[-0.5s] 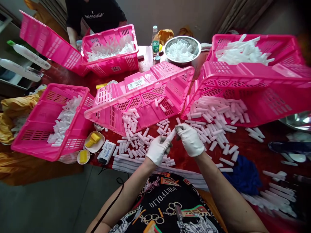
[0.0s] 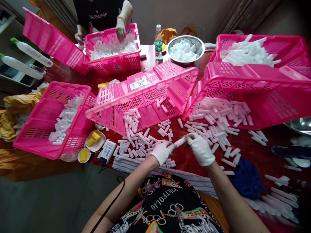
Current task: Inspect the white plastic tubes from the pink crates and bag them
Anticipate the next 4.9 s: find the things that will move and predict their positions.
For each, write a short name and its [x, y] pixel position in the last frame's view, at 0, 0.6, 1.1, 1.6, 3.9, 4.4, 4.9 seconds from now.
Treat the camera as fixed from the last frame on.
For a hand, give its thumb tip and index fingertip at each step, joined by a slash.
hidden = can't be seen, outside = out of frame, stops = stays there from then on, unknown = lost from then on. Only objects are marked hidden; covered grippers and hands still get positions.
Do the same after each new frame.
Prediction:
white plastic tube: hidden hidden [167, 135] [174, 138] hidden hidden hidden
left hand: [172, 143]/[171, 145] [164, 132]/[164, 132] [163, 137]/[164, 134] [168, 141]/[169, 137] [179, 147]/[178, 143] [166, 122]/[167, 121] [166, 130]/[166, 127]
right hand: [189, 133]/[187, 135] [171, 135]/[170, 135] [175, 129]/[173, 131] [185, 128]/[180, 127] [180, 142]/[178, 141] unknown

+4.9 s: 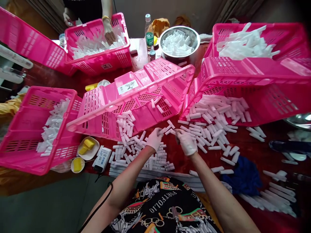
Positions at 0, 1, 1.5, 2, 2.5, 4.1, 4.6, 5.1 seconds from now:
white plastic tube: [173, 132] [177, 149] hidden hidden hidden hidden hidden hidden
left hand: [162, 134]/[162, 130] [176, 151]/[177, 155] [145, 136]/[143, 136] [153, 137]/[152, 135] [170, 149]/[170, 149] [143, 138]/[142, 133] unknown
right hand: [175, 130]/[173, 133] [179, 143]/[179, 149] [200, 131]/[200, 131] unknown

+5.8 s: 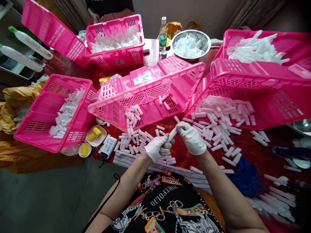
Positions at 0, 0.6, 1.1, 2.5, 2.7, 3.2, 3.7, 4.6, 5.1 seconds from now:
white plastic tube: [173, 134] [180, 142] hidden hidden hidden hidden hidden hidden hidden
left hand: [170, 134]/[172, 142] [180, 137]/[182, 149] [156, 132]/[158, 132] [173, 137]/[173, 140] [174, 137]/[173, 138] [151, 137]/[153, 134] [160, 137]/[159, 133] [170, 139]/[169, 136] [171, 135]/[171, 137]
right hand: [177, 127]/[176, 131] [181, 134]/[179, 138] [163, 129]/[165, 131] [181, 124]/[180, 128] [178, 126]/[178, 132] unknown

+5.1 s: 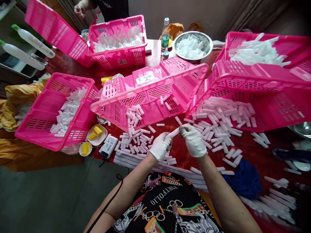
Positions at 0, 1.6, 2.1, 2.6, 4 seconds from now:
left hand: [172, 135]/[173, 137] [147, 131]/[148, 131] [159, 129]/[159, 129] [176, 139]/[175, 145] [175, 136]/[175, 147]

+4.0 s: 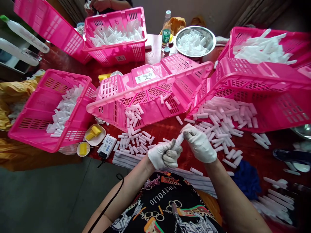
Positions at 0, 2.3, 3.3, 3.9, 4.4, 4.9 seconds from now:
left hand: [176, 140]/[177, 152] [131, 195]/[132, 197] [138, 196]/[140, 190] [151, 161]/[148, 157] [151, 156]/[149, 153] [134, 145]/[132, 143]
right hand: [183, 131]/[181, 138] [164, 157]/[167, 157] [163, 160]/[162, 153] [168, 145]/[169, 145] [170, 140]/[171, 137] [178, 147]/[180, 143]

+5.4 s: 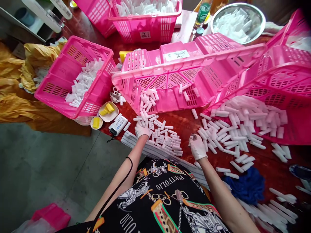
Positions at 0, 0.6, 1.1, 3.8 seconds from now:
left hand: [148, 126]/[144, 123] [151, 132]/[150, 127] [170, 130]/[170, 127] [152, 128]/[151, 127]
right hand: [189, 137]/[191, 135] [188, 139]/[192, 136] [189, 131]/[189, 133] [186, 135]/[185, 137]

